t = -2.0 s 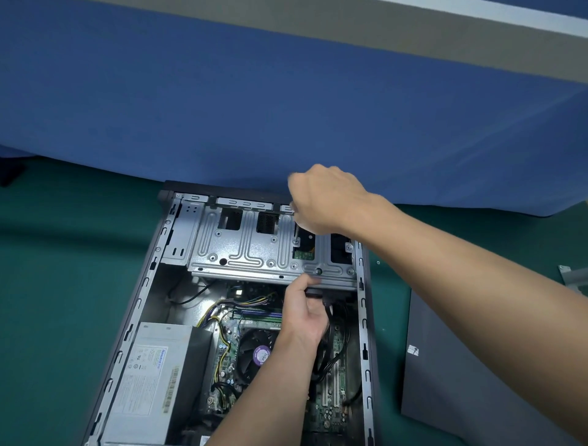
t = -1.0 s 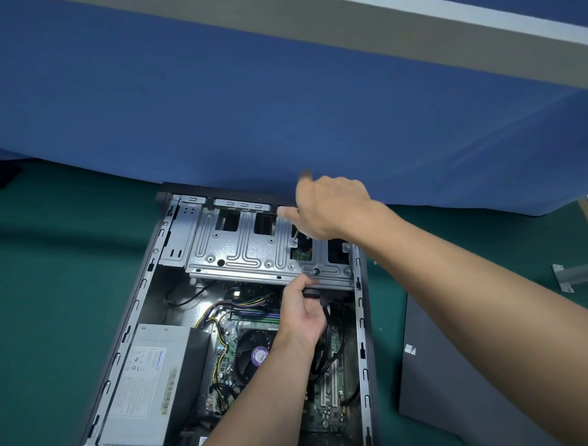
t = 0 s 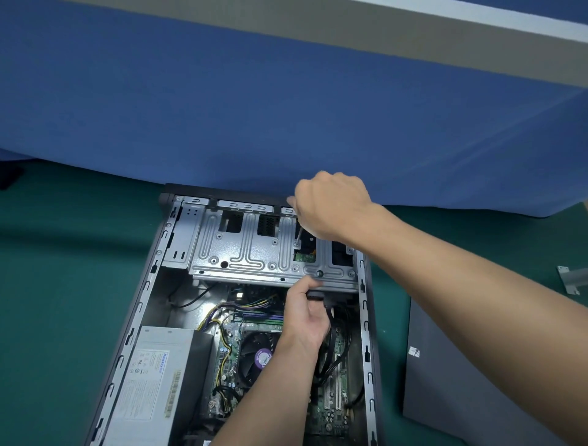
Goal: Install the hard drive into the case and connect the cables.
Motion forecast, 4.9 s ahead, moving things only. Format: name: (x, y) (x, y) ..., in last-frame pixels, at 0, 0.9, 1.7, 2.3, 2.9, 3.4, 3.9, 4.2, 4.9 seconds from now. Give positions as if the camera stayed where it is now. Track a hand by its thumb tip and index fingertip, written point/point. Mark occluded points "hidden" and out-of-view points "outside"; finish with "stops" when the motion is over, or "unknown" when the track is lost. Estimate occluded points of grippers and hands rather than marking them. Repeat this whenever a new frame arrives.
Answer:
yellow-handled screwdriver: (300, 229) hidden (342, 200) (383, 344) (382, 350) stops
small silver screw: hidden hidden (371, 275) (371, 275) (370, 274) (369, 274) (357, 260) hidden hidden
left hand: (327, 284)/(328, 270) (327, 283)/(325, 269) (327, 285)/(327, 276) (326, 285)/(317, 279) (327, 285)/(316, 280) (327, 286)/(319, 279) (328, 283)/(333, 273) stops
right hand: (301, 195)/(315, 205) (301, 214)/(310, 216) (330, 197)/(347, 211) (382, 350)/(383, 347) (373, 275)/(377, 275) (376, 269)/(374, 269) (357, 262)/(357, 263) (357, 265)/(349, 270) (357, 261)/(354, 263)

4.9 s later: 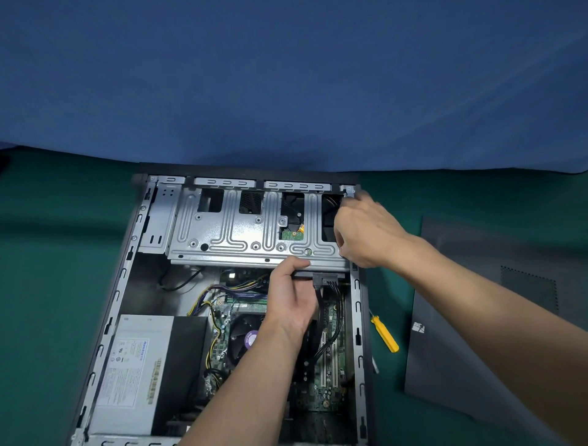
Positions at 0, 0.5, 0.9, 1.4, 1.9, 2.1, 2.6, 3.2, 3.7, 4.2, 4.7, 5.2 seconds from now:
yellow-handled screwdriver: (380, 327) (380, 327) (380, 327) (401, 301) (427, 267) (454, 228) (370, 220) (359, 219) (360, 225) (355, 231) (365, 220) (359, 228)
left hand: (316, 264)/(318, 254) (314, 263)/(312, 258) (314, 263)/(307, 260) (317, 265)/(316, 258) (319, 268)/(317, 261) (318, 268)/(312, 263) stops
right hand: (349, 237)/(344, 239) (355, 254)/(351, 255) (351, 255)/(346, 255) (372, 312)/(386, 308) (424, 269)/(427, 267) (444, 219)/(462, 209) (365, 213)/(364, 199) (350, 220)/(347, 206) (348, 215)/(360, 213) (344, 200)/(382, 212) (348, 211)/(378, 207) (351, 199)/(384, 212)

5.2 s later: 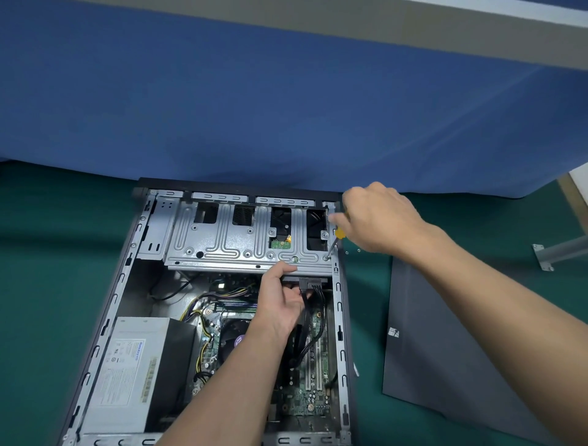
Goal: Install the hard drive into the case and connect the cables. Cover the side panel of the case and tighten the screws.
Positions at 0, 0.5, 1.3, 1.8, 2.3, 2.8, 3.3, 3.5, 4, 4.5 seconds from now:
yellow-handled screwdriver: (340, 233) (335, 245) (333, 248) (333, 246) (343, 241) (353, 236) (368, 337) (358, 350) (364, 368) (364, 368)
dark gray vented side panel: (469, 349) (469, 349) (469, 349) (469, 349) (469, 349) (469, 349) (469, 349) (469, 349) (579, 419) outside
left hand: (304, 273)/(298, 268) (303, 273)/(299, 268) (303, 272)/(303, 267) (302, 272)/(298, 269) (303, 272)/(300, 267) (303, 269)/(299, 271) (368, 323)/(335, 278) (364, 342)/(344, 290) (347, 350)/(343, 294) (348, 348)/(344, 294)
right hand: (332, 210)/(359, 220) (326, 221)/(356, 217) (322, 224)/(351, 220) (332, 229)/(347, 229) (335, 227)/(340, 231) (359, 224)/(374, 233) (372, 341)/(378, 346) (375, 361)/(368, 360) (407, 382)/(421, 402) (422, 367)/(407, 366)

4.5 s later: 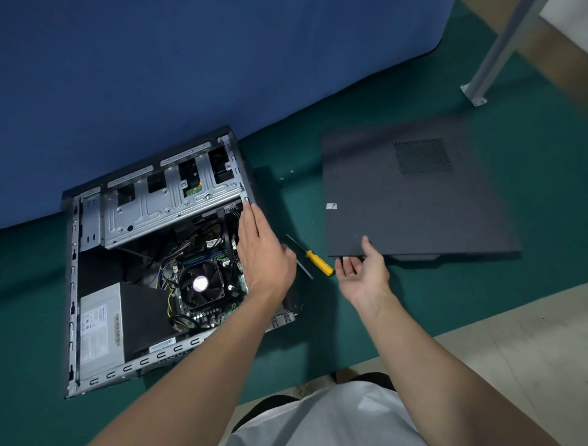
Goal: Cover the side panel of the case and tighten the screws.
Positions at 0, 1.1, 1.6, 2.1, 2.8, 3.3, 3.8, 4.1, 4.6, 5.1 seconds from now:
dark gray vented side panel: (411, 189) (122, 263) (116, 305) (153, 298) (159, 282) (172, 280) (168, 266) (166, 262) (163, 259) (160, 261)
left hand: (275, 246)/(247, 202) (62, 323)/(66, 288) (35, 374)/(44, 350) (116, 354)/(92, 318) (110, 314)/(79, 289) (102, 284)/(72, 268) (102, 269)/(71, 252) (104, 262)/(72, 246) (105, 263)/(73, 247) (95, 281)/(78, 264)
right hand: (356, 236)/(352, 244) (17, 418)/(37, 363) (221, 330)/(223, 304) (248, 333)/(266, 330) (197, 266)/(218, 247) (193, 240)/(220, 199) (191, 227)/(216, 186) (190, 222)/(215, 183) (191, 229)/(216, 188) (202, 233)/(227, 199)

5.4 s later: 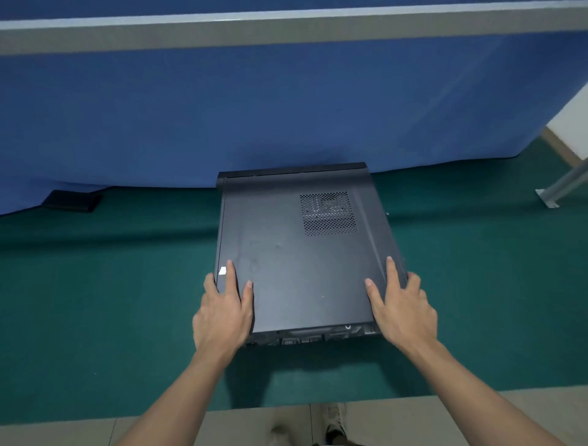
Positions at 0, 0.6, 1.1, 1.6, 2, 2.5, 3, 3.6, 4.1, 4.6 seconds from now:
left hand: (247, 281)/(227, 261) (258, 333)/(219, 292) (260, 329)/(229, 305) (235, 331)/(223, 316) (232, 330)/(223, 317) (229, 329)/(220, 321) (313, 324)/(301, 291) (373, 281)/(354, 255) (385, 221)/(361, 198) (382, 222)/(359, 201)
right hand: (370, 280)/(393, 256) (373, 322)/(414, 283) (374, 320)/(413, 289) (336, 332)/(355, 297) (308, 337)/(313, 312) (312, 333)/(308, 311) (381, 323)/(390, 296) (399, 318)/(396, 289) (406, 237)/(399, 238) (394, 218)/(388, 214)

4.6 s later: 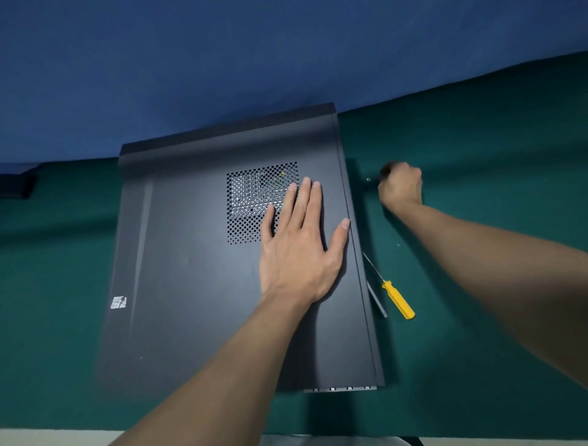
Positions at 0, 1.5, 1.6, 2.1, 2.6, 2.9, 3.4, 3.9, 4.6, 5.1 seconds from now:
yellow-handled screwdriver: (392, 292) (392, 292) (392, 292) (392, 292) (392, 292) (392, 292) (392, 292) (399, 305) (393, 444) outside
small silver screw: hidden (373, 378) (374, 390) (354, 392) (359, 390) (360, 388) (358, 381) stops
left hand: (343, 220)/(313, 180) (318, 388)/(317, 339) (318, 387)/(319, 335) (341, 417)/(352, 433) (354, 391)/(367, 408) (363, 390)/(366, 393) (365, 382)/(364, 380) (366, 380)/(364, 383) (369, 385)/(365, 374) (368, 384)/(365, 375)
right hand: (392, 181)/(385, 174) (380, 373)/(376, 375) (379, 383)/(375, 389) (359, 388)/(359, 386) (364, 382)/(363, 386) (365, 383)/(368, 389) (421, 359)/(424, 359) (420, 327)/(421, 328) outside outside

